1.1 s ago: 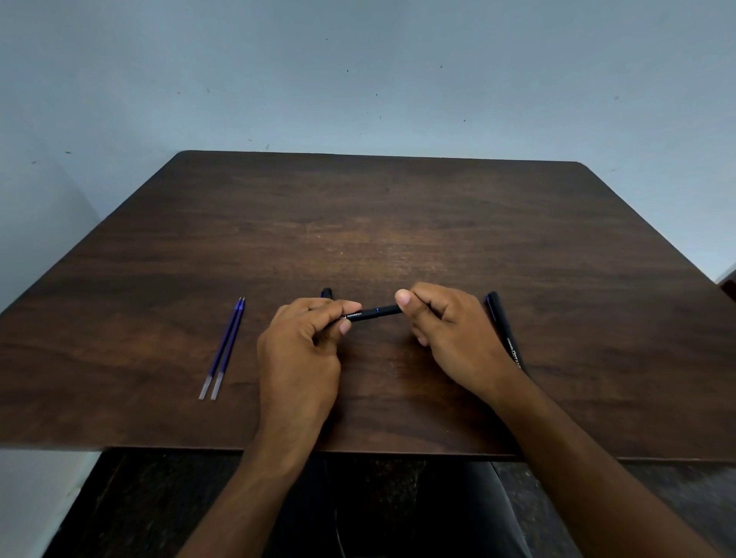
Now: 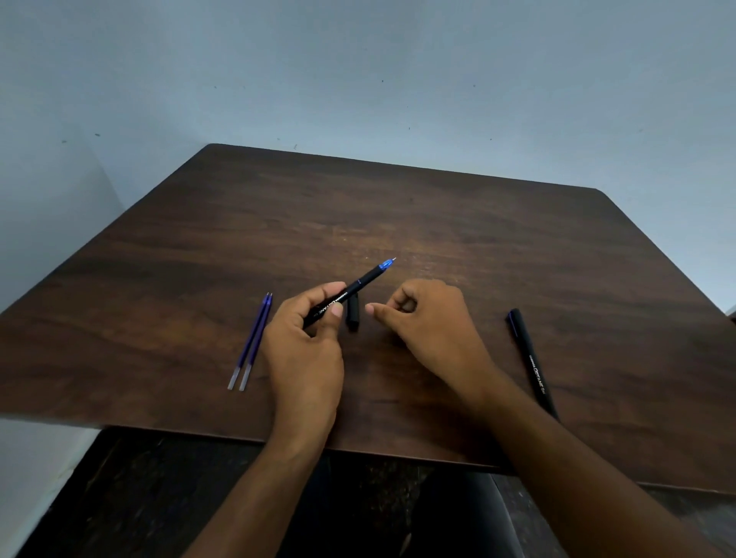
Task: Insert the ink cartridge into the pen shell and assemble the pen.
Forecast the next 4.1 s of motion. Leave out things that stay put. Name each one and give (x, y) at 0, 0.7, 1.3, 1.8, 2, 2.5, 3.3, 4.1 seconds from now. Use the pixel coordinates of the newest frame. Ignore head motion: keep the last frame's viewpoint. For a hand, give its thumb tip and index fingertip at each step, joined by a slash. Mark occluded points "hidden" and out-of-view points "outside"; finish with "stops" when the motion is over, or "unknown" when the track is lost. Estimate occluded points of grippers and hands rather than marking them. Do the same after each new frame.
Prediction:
black pen with blue tip: (348, 292) (365, 301) (387, 313) (391, 313) (391, 312) (393, 313) (402, 316) (509, 357)
black pen cap with blue clip: (353, 312) (398, 304) (466, 293) (449, 295) (444, 299) (436, 300) (438, 297) (509, 311)
left hand: (334, 303)/(339, 280) (352, 309)/(359, 288) (368, 321)/(382, 299) (371, 321)/(385, 299) (370, 320)/(384, 298) (377, 323)/(390, 299) (392, 326)/(399, 301) (438, 312)/(448, 308)
right hand: (365, 305)/(388, 318) (391, 313)/(397, 319) (456, 284)/(441, 291) (434, 289)/(427, 296) (426, 296)/(424, 300) (417, 300)/(414, 305) (402, 304)/(400, 305) (491, 326)/(500, 336)

